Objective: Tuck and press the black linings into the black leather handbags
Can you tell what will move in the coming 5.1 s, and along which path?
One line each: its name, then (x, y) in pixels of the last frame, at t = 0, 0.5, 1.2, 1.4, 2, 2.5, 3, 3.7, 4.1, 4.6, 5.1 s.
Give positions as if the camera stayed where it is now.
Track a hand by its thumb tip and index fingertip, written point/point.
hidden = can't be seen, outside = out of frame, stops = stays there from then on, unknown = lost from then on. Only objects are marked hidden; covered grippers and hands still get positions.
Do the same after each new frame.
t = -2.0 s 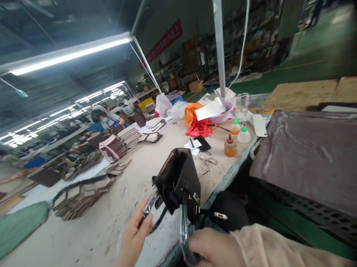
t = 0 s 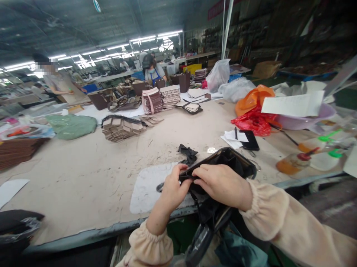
black leather handbag with black lining: (219, 187) (219, 187) (218, 187) (219, 188) (217, 188) (217, 186) (219, 186) (216, 182) (212, 182) stops
right hand: (197, 181)/(195, 178) (192, 182)/(187, 180) (193, 178)/(194, 179) (193, 180)/(187, 178) (193, 178)/(195, 182) (193, 174)/(196, 179) (194, 174)/(200, 177) (202, 166)/(207, 169) (203, 164)/(208, 168) stops

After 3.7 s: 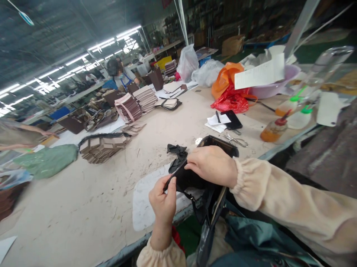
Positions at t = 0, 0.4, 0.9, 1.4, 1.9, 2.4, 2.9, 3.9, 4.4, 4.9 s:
left hand: (173, 181)/(173, 177) (173, 180)/(172, 176) (174, 178)/(174, 176) (175, 177)/(175, 171) (175, 176)/(174, 172) (174, 175)/(174, 172) (178, 172)/(178, 171) (179, 164)/(178, 168) (180, 165)/(179, 168) (179, 162)/(177, 166)
right hand: (186, 165)/(194, 166) (187, 162)/(194, 164) (187, 162)/(193, 163) (187, 161)/(192, 162) (187, 161)/(192, 162) (187, 162)/(192, 162) (186, 160)/(191, 161) (196, 149)/(200, 150) (195, 148)/(196, 142) (193, 148)/(195, 147)

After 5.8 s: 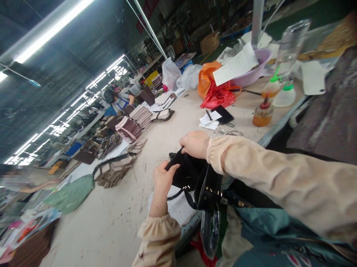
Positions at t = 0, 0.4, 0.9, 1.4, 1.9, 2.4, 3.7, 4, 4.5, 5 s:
black leather handbag with black lining: (195, 177) (196, 177) (197, 176) (199, 176) (199, 174) (199, 174) (202, 171) (202, 171) (203, 171) (205, 170)
left hand: (178, 164)/(174, 170) (172, 168)/(173, 168) (175, 169)/(173, 172) (179, 153)/(181, 153) (180, 153)/(181, 154) (180, 153)/(182, 156) (188, 145)/(188, 149) (188, 146)/(189, 150) (189, 146)/(189, 150) (194, 139)/(194, 143)
right hand: (183, 151)/(186, 148) (183, 151)/(186, 148) (183, 152)/(186, 148) (186, 150)/(187, 147) (190, 144)/(192, 143) (190, 143)/(193, 142) (198, 138)/(199, 138) (198, 136)/(199, 136) (198, 136)/(199, 136) (202, 135)/(201, 135)

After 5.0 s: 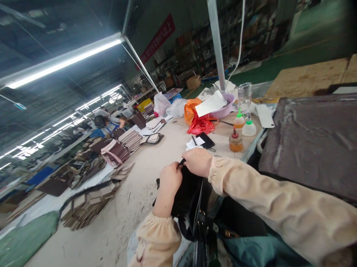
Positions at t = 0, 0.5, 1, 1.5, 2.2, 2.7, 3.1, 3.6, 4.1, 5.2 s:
black leather handbag with black lining: (191, 197) (192, 198) (193, 198) (195, 195) (194, 195) (185, 195) (184, 197) (179, 214) (185, 223) (184, 215)
left hand: (180, 166)/(180, 169) (181, 166)/(181, 171) (184, 165)/(184, 160) (184, 162)/(183, 164) (185, 158)/(184, 163) (173, 166)/(169, 174) (163, 186)/(163, 196) (167, 256)/outside (186, 204)/(184, 198) (181, 191)/(178, 199)
right hand: (186, 162)/(186, 162) (187, 160)/(188, 160) (188, 160)/(188, 159) (210, 173)/(200, 165) (231, 224)/(211, 205) outside/(183, 251) (215, 197)/(210, 195) (204, 182)/(197, 183) (205, 191)/(191, 182) (193, 191)/(194, 189)

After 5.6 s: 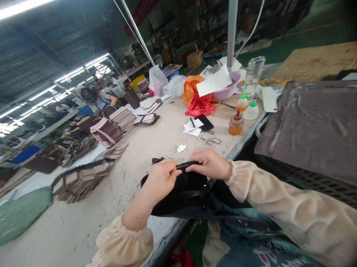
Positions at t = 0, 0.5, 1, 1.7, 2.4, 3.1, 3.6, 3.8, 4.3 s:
right hand: (187, 170)/(188, 168) (187, 166)/(190, 169) (190, 172)/(185, 162) (186, 165)/(191, 167) (197, 168)/(191, 162) (192, 162)/(201, 169) (198, 162)/(195, 164) (198, 163)/(195, 165) (196, 160)/(193, 158)

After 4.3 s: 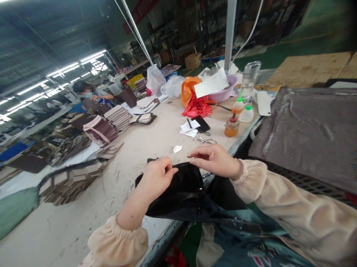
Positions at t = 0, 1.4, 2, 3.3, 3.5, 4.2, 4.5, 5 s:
right hand: (192, 161)/(188, 159) (192, 160)/(190, 161) (200, 155)/(201, 165) (194, 145)/(199, 155) (192, 156)/(194, 159) (197, 159)/(188, 155) (194, 161)/(189, 163) (180, 163)/(181, 166)

